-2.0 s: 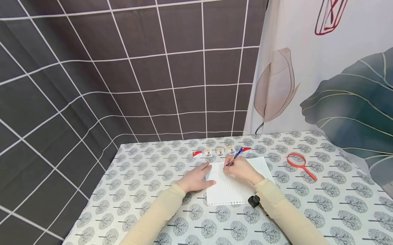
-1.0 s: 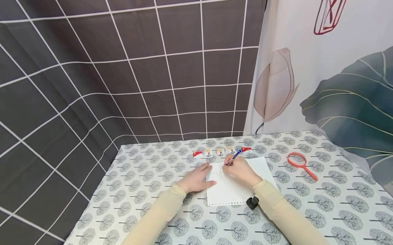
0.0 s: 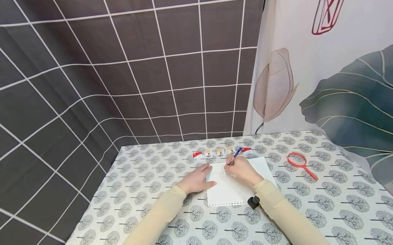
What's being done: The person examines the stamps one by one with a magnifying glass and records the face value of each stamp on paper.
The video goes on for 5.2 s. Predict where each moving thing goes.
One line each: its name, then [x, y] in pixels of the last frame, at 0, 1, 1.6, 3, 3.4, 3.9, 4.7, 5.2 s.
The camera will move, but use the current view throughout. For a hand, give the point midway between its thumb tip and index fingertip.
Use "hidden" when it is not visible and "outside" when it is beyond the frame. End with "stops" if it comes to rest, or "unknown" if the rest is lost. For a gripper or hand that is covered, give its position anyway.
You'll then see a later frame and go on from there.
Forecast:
blue ballpoint pen: [235, 157] [235, 157] [243, 149] [276, 147] [288, 149] [291, 153] [289, 159] [285, 159]
right hand: [229, 169] [231, 169] [234, 159] [265, 149] [277, 150] [283, 152] [288, 153] [286, 151]

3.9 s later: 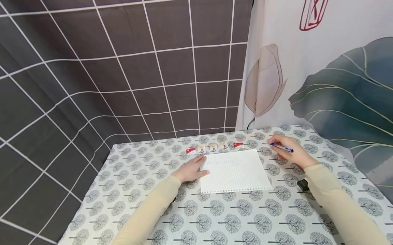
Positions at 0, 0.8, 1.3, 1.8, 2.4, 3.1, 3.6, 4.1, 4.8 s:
blue ballpoint pen: [281, 147] [279, 153] [275, 153] [268, 153] stops
right hand: [273, 147] [278, 147] [276, 145] [272, 145] [271, 146] [271, 146] [279, 140] [290, 136] [298, 144]

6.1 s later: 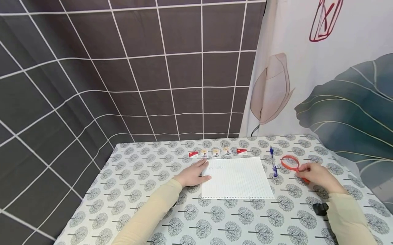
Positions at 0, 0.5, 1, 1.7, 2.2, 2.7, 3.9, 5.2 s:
red magnifying glass: [295, 167] [294, 167] [294, 167] [295, 160] [289, 155] [278, 148] [235, 147] [221, 158]
right hand: [302, 174] [302, 176] [302, 176] [304, 168] [297, 163] [284, 157] [242, 154] [232, 163]

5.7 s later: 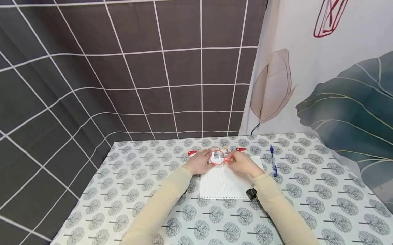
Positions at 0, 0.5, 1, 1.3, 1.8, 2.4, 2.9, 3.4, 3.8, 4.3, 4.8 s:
red magnifying glass: [221, 159] [221, 158] [222, 159] [222, 158] [224, 157] [234, 151] [246, 145] [258, 141] [265, 140] [277, 142] [290, 145]
right hand: [231, 164] [230, 163] [231, 163] [231, 163] [233, 162] [243, 157] [254, 151] [266, 148] [273, 148] [285, 149] [296, 153]

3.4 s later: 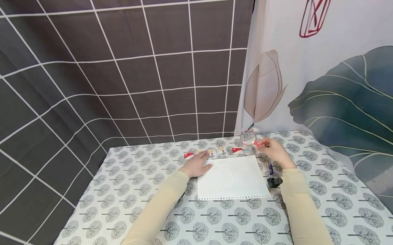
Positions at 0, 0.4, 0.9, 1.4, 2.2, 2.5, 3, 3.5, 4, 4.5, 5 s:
red magnifying glass: [252, 141] [259, 139] [272, 141] [284, 143] [291, 158] stops
right hand: [260, 147] [268, 146] [279, 148] [290, 151] [301, 165] [301, 167] unknown

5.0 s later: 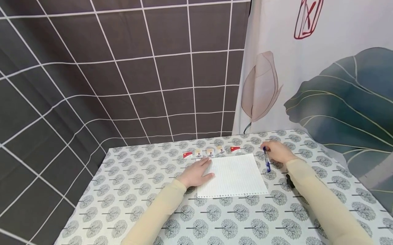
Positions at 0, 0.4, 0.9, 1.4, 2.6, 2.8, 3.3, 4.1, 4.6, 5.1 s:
blue ballpoint pen: [266, 159] [266, 159] [264, 160] [258, 158] [251, 142] [256, 136] [255, 141] [241, 147] [236, 149] [231, 151]
right hand: [267, 150] [267, 151] [268, 152] [266, 152] [253, 142] [251, 143] [246, 146] [234, 154] [230, 157] [227, 159]

